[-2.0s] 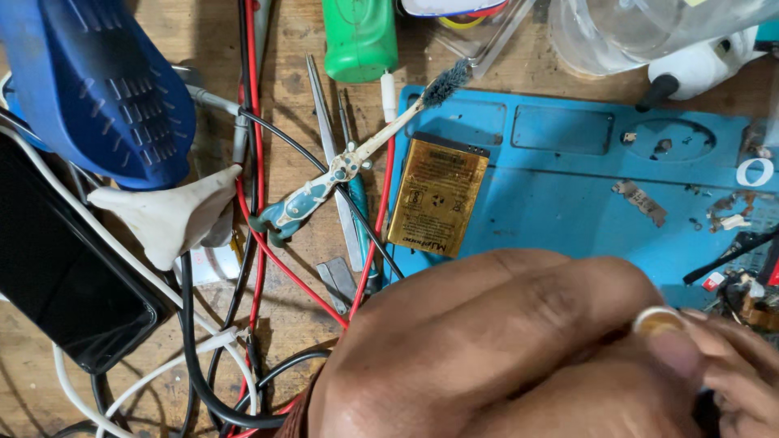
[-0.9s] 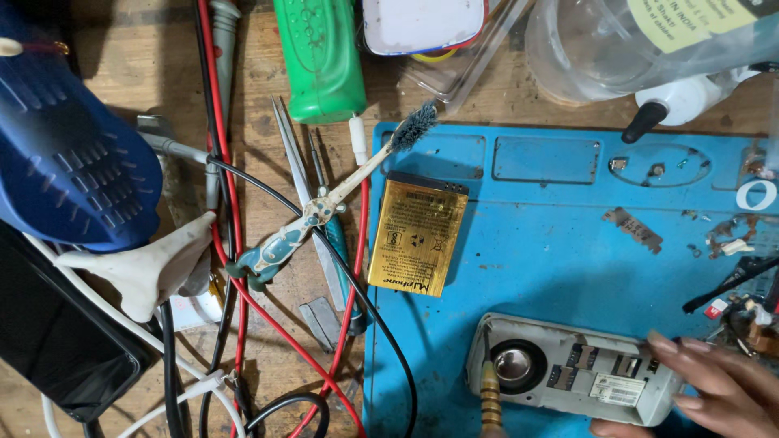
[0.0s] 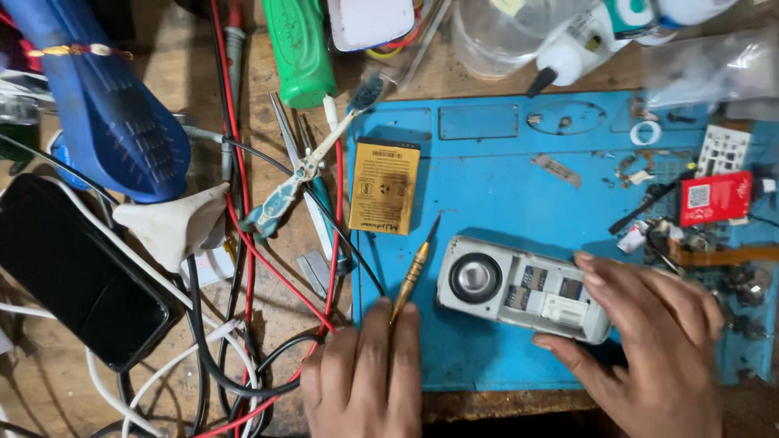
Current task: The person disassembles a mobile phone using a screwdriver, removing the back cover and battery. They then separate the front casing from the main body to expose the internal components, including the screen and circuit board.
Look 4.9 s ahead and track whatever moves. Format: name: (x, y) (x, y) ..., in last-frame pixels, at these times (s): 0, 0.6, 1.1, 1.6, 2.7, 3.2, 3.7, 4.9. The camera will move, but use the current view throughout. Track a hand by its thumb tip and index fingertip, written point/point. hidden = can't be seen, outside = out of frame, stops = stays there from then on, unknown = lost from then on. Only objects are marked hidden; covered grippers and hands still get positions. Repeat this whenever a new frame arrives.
gold precision screwdriver: (411, 277) (430, 298) (449, 320) stops
white keypad phone body: (523, 290) (581, 316) (620, 296) (590, 282) (636, 298) (630, 297) (608, 325) (611, 398)
left hand: (405, 328)/(403, 306) (488, 339)/(522, 293) (586, 396)/(568, 337) (553, 334)/(558, 309) (592, 380)/(595, 344) (589, 383)/(600, 353) (584, 398)/(574, 379) outside/(570, 402)
right hand: (545, 347)/(591, 278) (611, 363)/(688, 275) (588, 368)/(643, 241) (583, 331)/(620, 220) (638, 332)/(625, 224) (631, 367)/(626, 224) (607, 404)/(611, 250) (590, 398)/(653, 328)

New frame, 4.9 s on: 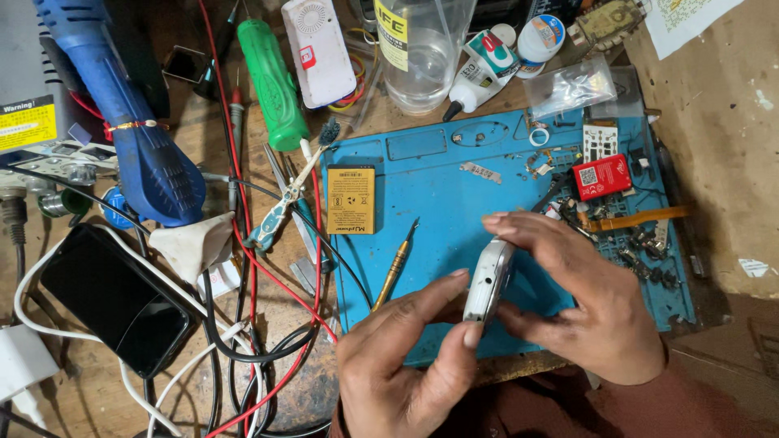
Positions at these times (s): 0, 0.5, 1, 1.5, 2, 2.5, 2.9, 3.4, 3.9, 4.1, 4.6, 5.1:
gold precision screwdriver: (393, 273) (393, 273) (393, 273) (393, 273) (393, 273) (393, 273) (393, 273) (393, 273) (393, 273) (393, 273) (369, 270) (379, 272)
white keypad phone body: (488, 280) (483, 279) (506, 236) (515, 243) (495, 236) (479, 245) (499, 250) (512, 261) (523, 253) (526, 251) (527, 265) (531, 272)
left hand: (471, 326)/(453, 278) (456, 336)/(457, 277) (478, 332)/(474, 297) (474, 326)/(468, 279) (479, 313)/(472, 282) (473, 303)/(464, 288) (484, 310)/(448, 245) (479, 292)/(458, 245) (419, 293)/(401, 272) (423, 309)/(401, 278) (375, 308)/(377, 254) (384, 305)/(392, 268)
right hand: (498, 304)/(501, 226) (498, 298)/(481, 255) (532, 299)/(520, 189) (511, 300)/(529, 175) (491, 310)/(512, 178) (481, 337)/(504, 195) (485, 342)/(512, 197) (467, 318)/(497, 223) (484, 306)/(519, 216) (486, 310)/(517, 209) (492, 320)/(526, 226) (498, 327)/(532, 230)

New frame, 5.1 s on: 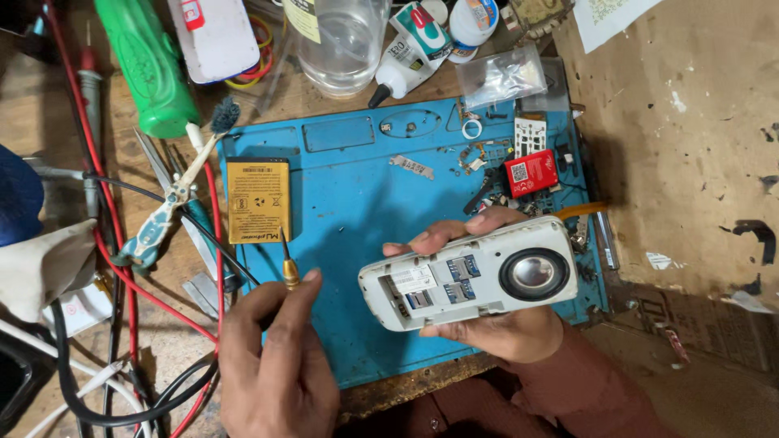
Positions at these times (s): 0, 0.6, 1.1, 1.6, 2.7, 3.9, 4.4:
gold precision screwdriver: (293, 282) (294, 336) (357, 334) (363, 357) (377, 378) (346, 376) (347, 375)
white keypad phone body: (469, 275) (476, 261) (468, 255) (459, 262) (456, 288) (440, 280) (442, 280)
phone front casing with keypad: hidden hidden (456, 236) (448, 250) (436, 275) (426, 265) (428, 263)
left hand: (303, 318)/(311, 276) (331, 329)/(333, 295) (390, 316)/(371, 288) (395, 328)/(388, 296) (417, 345)/(414, 310) (375, 370)/(389, 323) (375, 370)/(396, 324)
right hand: (435, 337)/(470, 228) (476, 320)/(477, 213) (457, 275)/(469, 161) (450, 303)/(494, 154) (432, 357)/(468, 218) (432, 305)/(462, 175) (432, 306)/(464, 177)

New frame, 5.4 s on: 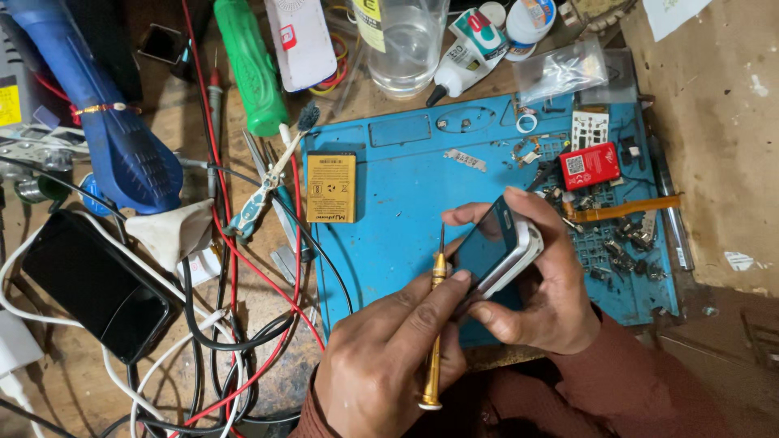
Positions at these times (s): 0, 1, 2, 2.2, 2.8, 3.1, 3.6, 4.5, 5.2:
gold precision screwdriver: (436, 322) (415, 327) (401, 306) (395, 300) (381, 277) (395, 252) (380, 261) (378, 259) (251, 319)
white keypad phone body: (499, 262) (479, 255) (477, 246) (468, 250) (467, 250) (472, 258) (472, 259) (516, 235) (514, 236)
phone front casing with keypad: (483, 247) hidden hidden hidden hidden hidden (437, 266) (461, 272) (340, 298)
left hand: (446, 324)/(459, 275) (444, 313)/(440, 282) (438, 280)/(443, 263) (432, 275)/(438, 256) (418, 243)/(419, 219) (426, 252)/(413, 207) (407, 250)/(403, 221) (415, 233)/(397, 203) (275, 279)/(259, 248)
right hand: (480, 319)/(513, 192) (463, 333)/(524, 173) (454, 313)/(497, 178) (453, 316)/(486, 185) (463, 318)/(475, 185) (478, 326)/(475, 191) (482, 328)/(472, 196) (577, 232)/(482, 192) (573, 187)/(475, 172)

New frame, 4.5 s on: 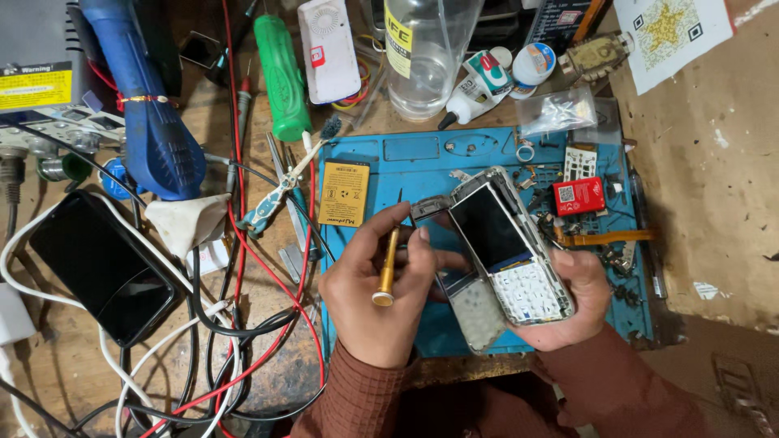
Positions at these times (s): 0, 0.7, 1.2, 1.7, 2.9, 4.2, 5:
gold precision screwdriver: (391, 255) (271, 294) (270, 222) (326, 257) (372, 220) stops
white keypad phone body: (511, 249) (510, 249) (496, 249) (498, 246) (471, 245) (470, 223) (478, 223)
phone front casing with keypad: (460, 277) (344, 294) (312, 235) (313, 231) (317, 236) stops
left hand: (423, 237)/(407, 210) (291, 269)/(278, 239) (272, 212)/(249, 169) (345, 284)/(346, 241) (396, 271)/(377, 244) (460, 294)/(406, 239) (471, 300)/(415, 240)
right hand: (565, 248)/(482, 210) (564, 208)/(478, 191) (549, 208)/(471, 201) (554, 210)/(480, 199) (564, 212)/(457, 196) (498, 244)/(475, 216) (508, 244)/(491, 217)

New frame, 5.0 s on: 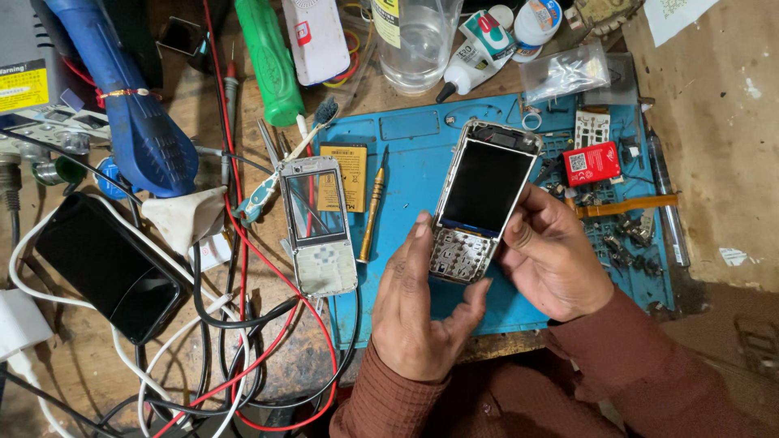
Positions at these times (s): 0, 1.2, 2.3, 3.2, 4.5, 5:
white keypad phone body: (482, 202) (474, 199) (476, 185) (471, 186) (464, 188) (463, 191)
left hand: (479, 282)/(416, 223) (468, 269)/(416, 237) (461, 265)/(408, 234) (455, 261)/(409, 232) (454, 269)/(435, 236) (460, 272)/(443, 241)
right hand: (515, 221)/(496, 195) (506, 219)/(487, 184) (486, 242)/(486, 172) (476, 248)/(477, 193) (486, 238)/(479, 177) (485, 246)/(477, 186)

